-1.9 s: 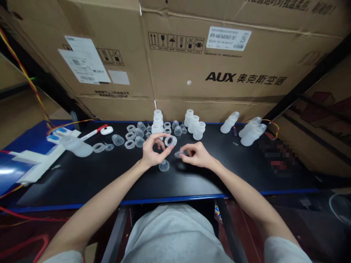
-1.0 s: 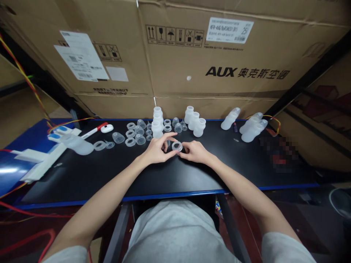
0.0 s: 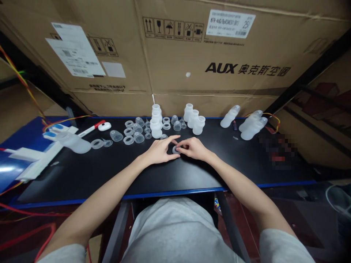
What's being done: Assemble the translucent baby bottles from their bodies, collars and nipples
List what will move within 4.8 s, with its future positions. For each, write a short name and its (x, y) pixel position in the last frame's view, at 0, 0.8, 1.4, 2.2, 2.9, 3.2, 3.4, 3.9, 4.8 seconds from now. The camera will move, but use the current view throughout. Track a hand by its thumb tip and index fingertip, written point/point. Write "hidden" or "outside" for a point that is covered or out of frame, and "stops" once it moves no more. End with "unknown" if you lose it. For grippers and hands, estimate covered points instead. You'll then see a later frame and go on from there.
translucent screw collar: (176, 150) (178, 150) (180, 151) (176, 144) (184, 133) (179, 137) (174, 140) (178, 141) (201, 119)
clear silicone nipple: (177, 149) (178, 149) (180, 150) (178, 143) (187, 134) (184, 138) (179, 141) (181, 138) (203, 116)
left hand: (178, 155)/(180, 137) (179, 154)/(180, 140) (181, 155)/(181, 142) (179, 150)/(175, 140) (174, 143)/(172, 132) (176, 144)/(174, 129) (178, 146)/(178, 134) (179, 147)/(178, 135) (182, 155)/(185, 149)
right hand: (177, 149)/(175, 149) (178, 148)/(176, 150) (181, 146)/(179, 148) (180, 144)/(180, 141) (187, 135)/(185, 136) (183, 141)/(181, 136) (181, 145)/(177, 140) (185, 138)/(183, 138) (203, 114)/(203, 115)

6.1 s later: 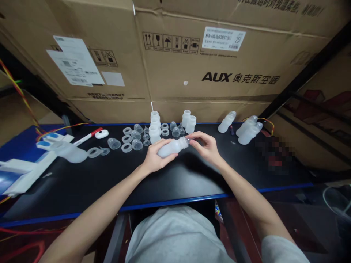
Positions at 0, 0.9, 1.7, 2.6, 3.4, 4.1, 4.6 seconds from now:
translucent screw collar: (184, 142) (184, 149) (183, 152) (183, 153) (180, 149) stops
clear silicone nipple: (188, 140) (189, 148) (187, 150) (187, 152) (185, 147) (184, 146) (179, 143)
frosted baby bottle body: (171, 148) (171, 152) (172, 156) (172, 156) (168, 152) (167, 152) (183, 154)
left hand: (177, 154)/(174, 143) (178, 158)/(179, 152) (176, 159)/(178, 147) (175, 160)/(178, 146) (174, 156)/(172, 142) (176, 155)/(174, 142) (166, 148)/(167, 140)
right hand: (189, 141)/(187, 139) (190, 143)/(190, 148) (187, 149)/(193, 156) (181, 161)/(180, 150) (185, 151)/(182, 143) (183, 149)/(182, 147) (180, 153)/(182, 137)

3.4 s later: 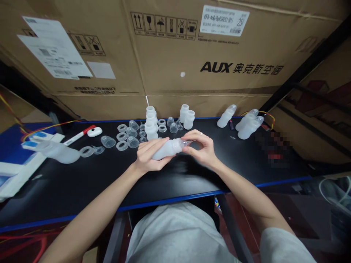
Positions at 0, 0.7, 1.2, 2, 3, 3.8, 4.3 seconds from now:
translucent screw collar: (178, 145) (176, 145) (178, 143) (174, 145) (168, 145) (163, 145) (162, 141)
clear silicone nipple: (184, 144) (180, 144) (177, 140) (173, 142) (168, 143) (159, 142) (156, 138)
clear dome cap: hidden hidden (160, 143) (153, 134) (167, 142) (161, 141) (157, 137)
frosted baby bottle body: (165, 150) (164, 150) (181, 151) (173, 151) (169, 153) (173, 154) (175, 152)
left hand: (172, 153)/(169, 139) (174, 153)/(172, 139) (163, 145)/(165, 136) (160, 136)/(157, 130) (169, 146)/(169, 136) (165, 146)/(166, 137) (161, 142)/(163, 132)
right hand: (183, 149)/(180, 140) (181, 146)/(180, 143) (178, 150)/(180, 133) (174, 154)/(175, 131) (169, 158)/(171, 132) (174, 158)/(173, 156) (177, 149)/(174, 155)

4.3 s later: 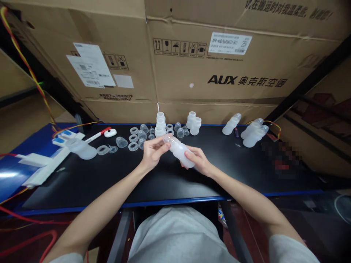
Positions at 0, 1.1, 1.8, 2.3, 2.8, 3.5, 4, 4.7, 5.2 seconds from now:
translucent screw collar: (172, 143) (167, 153) (221, 122) (227, 124) (233, 123) stops
clear silicone nipple: (168, 140) (163, 148) (225, 117) (229, 120) (235, 120) stops
clear dome cap: (168, 140) (162, 147) (225, 116) (229, 120) (235, 120) stops
frosted baby bottle body: (183, 154) (179, 164) (214, 131) (223, 131) (227, 130) stops
translucent screw collar: (170, 132) (170, 132) (170, 132) (170, 132) (170, 132) (171, 133) (171, 134) (173, 146) (176, 153)
clear silicone nipple: (186, 132) (186, 132) (186, 132) (186, 132) (186, 132) (186, 132) (186, 132) (186, 140) (192, 150)
clear dome cap: (180, 133) (180, 133) (180, 133) (180, 133) (180, 133) (182, 133) (192, 160) stops
left hand: (170, 145)/(172, 136) (172, 144)/(168, 147) (174, 149)/(176, 149) (164, 140)/(165, 138) (170, 146)/(170, 144) (172, 142)/(170, 133) (171, 143)/(169, 133) (174, 149)/(173, 148) (178, 156)/(176, 154)
right hand: (184, 152)/(181, 157) (180, 152)/(171, 168) (212, 133)/(212, 126) (219, 134)/(224, 130) (216, 135)/(223, 138) (179, 137)/(181, 129) (186, 142)/(184, 132) (186, 137)/(185, 137) (195, 148)/(194, 149)

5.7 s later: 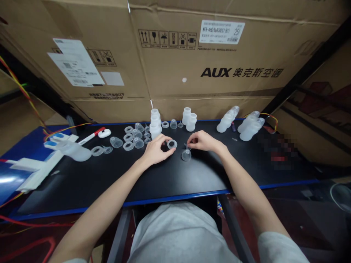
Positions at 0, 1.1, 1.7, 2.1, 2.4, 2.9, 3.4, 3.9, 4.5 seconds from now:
translucent screw collar: (172, 144) (175, 145) (174, 147) (174, 147) (175, 147) (175, 146) (181, 141) (180, 144) (195, 115)
clear silicone nipple: (186, 145) (177, 143) (174, 146) (175, 147) (175, 146) (176, 145) (181, 138) (180, 142) (197, 112)
clear dome cap: (186, 155) (186, 155) (186, 155) (186, 155) (186, 155) (186, 155) (186, 155) (185, 159) (172, 145)
left hand: (174, 148)/(172, 142) (175, 148)/(173, 142) (177, 150)/(176, 144) (177, 150)/(177, 145) (177, 150)/(177, 146) (178, 150)/(177, 145) (175, 146)/(175, 138) (181, 162)/(182, 153) (172, 145)/(171, 140)
right hand: (189, 146)/(187, 146) (179, 144)/(175, 140) (174, 147)/(173, 145) (174, 144)/(174, 145) (176, 143)/(174, 144) (175, 142)/(174, 142) (180, 136)/(180, 136) (179, 141)/(178, 140) (195, 109)/(195, 110)

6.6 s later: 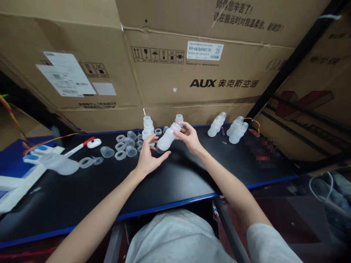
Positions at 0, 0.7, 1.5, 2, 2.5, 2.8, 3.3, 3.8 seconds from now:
translucent screw collar: (176, 128) (172, 135) (172, 132) (175, 135) (172, 137) (174, 140) (177, 133) (176, 136)
clear silicone nipple: (179, 125) (178, 133) (178, 130) (179, 134) (178, 137) (178, 139) (181, 132) (176, 133)
clear dome cap: (160, 150) (160, 150) (160, 150) (160, 150) (160, 150) (160, 150) (160, 150) (158, 143)
frosted baby bottle body: (166, 140) (158, 143) (158, 138) (159, 139) (157, 140) (160, 143) (165, 138) (174, 146)
left hand: (168, 151)/(156, 135) (147, 137)/(159, 144) (147, 133)/(153, 138) (149, 135)/(156, 136) (148, 135)/(154, 138) (156, 144)/(157, 136) (166, 150)/(157, 135) (160, 145)/(155, 142)
right hand: (174, 132)/(176, 124) (173, 142)/(171, 128) (182, 130)/(179, 131) (182, 130)/(185, 137) (171, 145)/(170, 132) (173, 138)/(179, 141) (176, 129)/(179, 135) (172, 138)/(176, 126)

